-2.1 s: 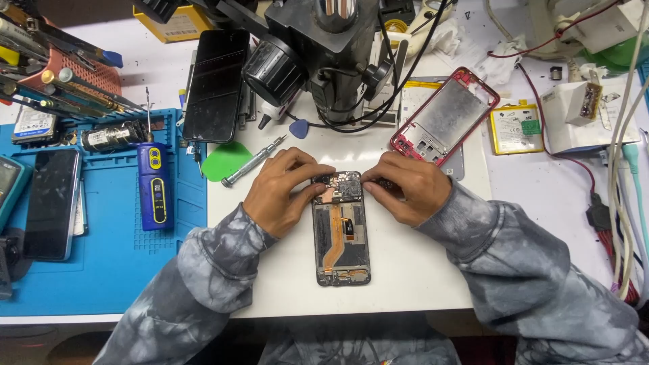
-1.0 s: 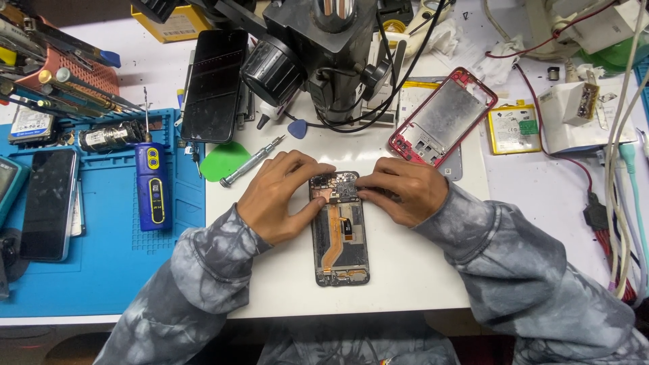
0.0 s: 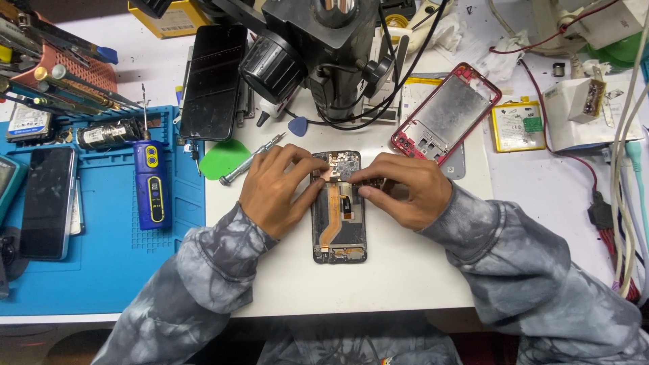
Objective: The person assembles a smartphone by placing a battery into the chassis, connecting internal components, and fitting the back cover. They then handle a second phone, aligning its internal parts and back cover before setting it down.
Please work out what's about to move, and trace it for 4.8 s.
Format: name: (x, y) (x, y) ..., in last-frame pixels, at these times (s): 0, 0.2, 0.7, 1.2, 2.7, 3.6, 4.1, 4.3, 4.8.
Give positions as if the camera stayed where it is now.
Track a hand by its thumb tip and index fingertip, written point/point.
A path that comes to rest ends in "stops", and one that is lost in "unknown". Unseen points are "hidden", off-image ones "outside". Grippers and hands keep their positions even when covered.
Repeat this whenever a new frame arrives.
opened smartphone chassis: (339, 208) (336, 203) (335, 194) (335, 194) (338, 200) (341, 183) stops
small dark circuit board: (374, 184) (371, 183) (365, 196) (354, 211) (346, 230) (342, 224) (337, 225) (338, 229) (335, 232)
left hand: (319, 179)/(325, 167) (319, 173)/(324, 162) (343, 209)/(349, 197) (337, 204)/(341, 203) (336, 231)/(337, 223) (334, 223)/(336, 220) (332, 228)/(333, 224) (321, 236)/(318, 230) (320, 240)/(321, 232)
right hand: (360, 186)/(348, 178) (365, 187)/(350, 175) (360, 205)/(345, 174) (360, 220)/(347, 197) (352, 257)/(359, 230) (352, 225)/(354, 221) (353, 223)/(351, 224) (350, 233)/(354, 237) (348, 240)/(349, 241)

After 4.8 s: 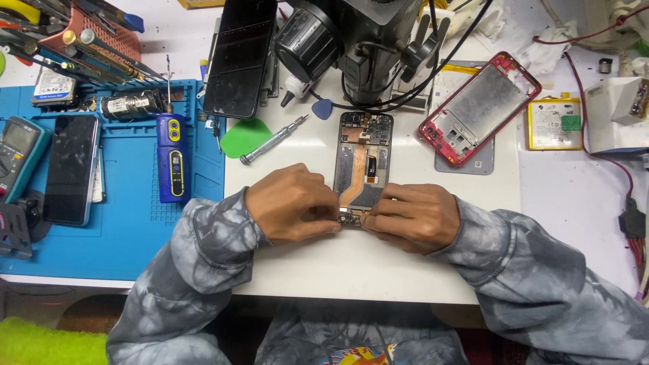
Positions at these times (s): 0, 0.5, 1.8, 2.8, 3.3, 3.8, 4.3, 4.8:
left hand: (338, 225)/(339, 216) (341, 223)/(342, 216) (340, 218)/(337, 216) (342, 218)/(348, 218) (344, 219)/(348, 218) (343, 208)/(348, 203) (342, 199)/(349, 197) (343, 205)/(353, 196)

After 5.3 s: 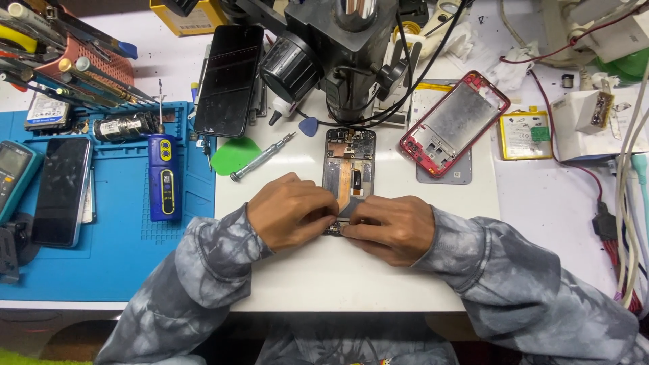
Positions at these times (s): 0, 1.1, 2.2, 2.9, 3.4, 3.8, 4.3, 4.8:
opened smartphone chassis: (348, 184) (344, 191) (344, 196) (343, 195) (342, 196) (343, 197) (344, 198) (347, 201)
small dark circuit board: (338, 230) (341, 241) (340, 246) stops
red phone frame: (455, 124) (455, 124) (456, 121) (458, 120) (472, 134) (489, 160) stops
white battery with yellow edges: (427, 104) (427, 104) (427, 104) (427, 104) (427, 104) (427, 104) (436, 119) (446, 128)
left hand: (332, 219)/(341, 209) (329, 228)/(322, 231) (341, 212)/(352, 182) stops
right hand: (353, 238)/(349, 237) (351, 234)/(351, 234) (416, 169)/(443, 154) (429, 161)/(456, 158) (418, 165)/(459, 177) (399, 150)/(442, 106) (407, 142)/(447, 87) (407, 149)/(435, 86)

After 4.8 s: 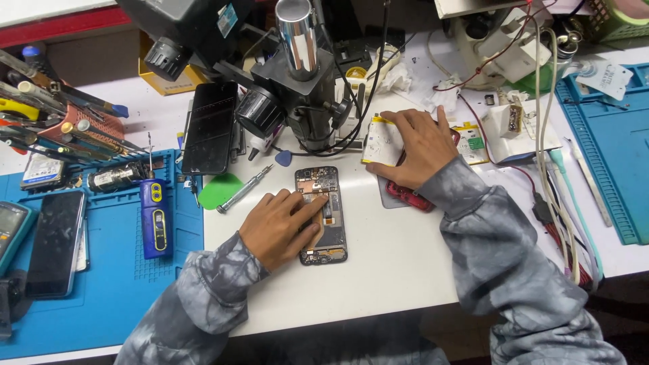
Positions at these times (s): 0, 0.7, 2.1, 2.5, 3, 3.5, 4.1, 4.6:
white battery with yellow edges: (387, 143) (387, 143) (320, 235) (313, 238) (292, 200) (302, 212) (309, 209) (310, 215)
left hand: (317, 226)/(325, 198) (317, 226)/(324, 199) (319, 229)/(325, 197) (320, 233)/(321, 186) (279, 189)/(287, 178) (294, 208)/(298, 181) (302, 210)/(306, 186) (305, 215)/(307, 193)
right hand: (368, 167)/(382, 114) (371, 166)/(390, 113) (341, 223)/(344, 215) (337, 228)/(343, 221) (331, 225)/(328, 209) (335, 240)/(329, 199) (341, 258)/(329, 198) (341, 258)/(329, 203)

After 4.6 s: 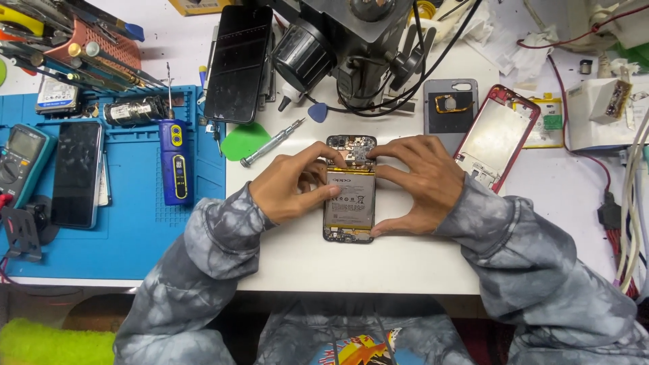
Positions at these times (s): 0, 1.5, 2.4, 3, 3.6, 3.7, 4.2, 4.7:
white battery with yellow edges: (350, 199) (350, 212) (349, 206) stops
left hand: (338, 187)/(343, 162) (349, 213)/(352, 185) (349, 202)/(352, 172) (350, 205)/(351, 184) (346, 200)/(342, 189) (346, 200)/(342, 188) (354, 211)/(354, 197) (353, 211)/(355, 203)
right hand: (370, 237)/(366, 175) (369, 224)/(379, 201) (363, 226)/(363, 179) (364, 234)/(360, 166) (375, 215)/(372, 194) (376, 217)/(368, 195) (372, 203)/(369, 193) (372, 211)/(375, 207)

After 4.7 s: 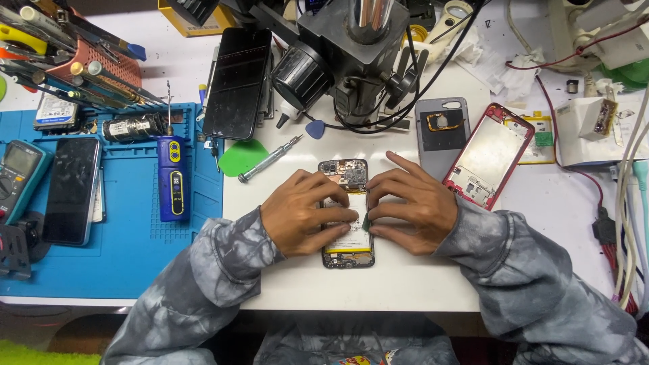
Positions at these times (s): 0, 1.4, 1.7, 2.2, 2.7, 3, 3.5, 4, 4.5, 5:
left hand: (350, 227)/(352, 219) (351, 238)/(354, 227) (356, 244)/(361, 231) (352, 230)/(353, 224) (352, 237)/(354, 225) (354, 231)/(354, 222) stops
right hand: (369, 227)/(371, 222) (372, 224)/(359, 219) (371, 223)/(359, 215) (368, 224)/(367, 221) (370, 224)/(362, 222) (372, 225)/(364, 224) (368, 217)/(359, 197) (369, 210)/(360, 187) (371, 206)/(359, 189) (372, 203)/(362, 187)

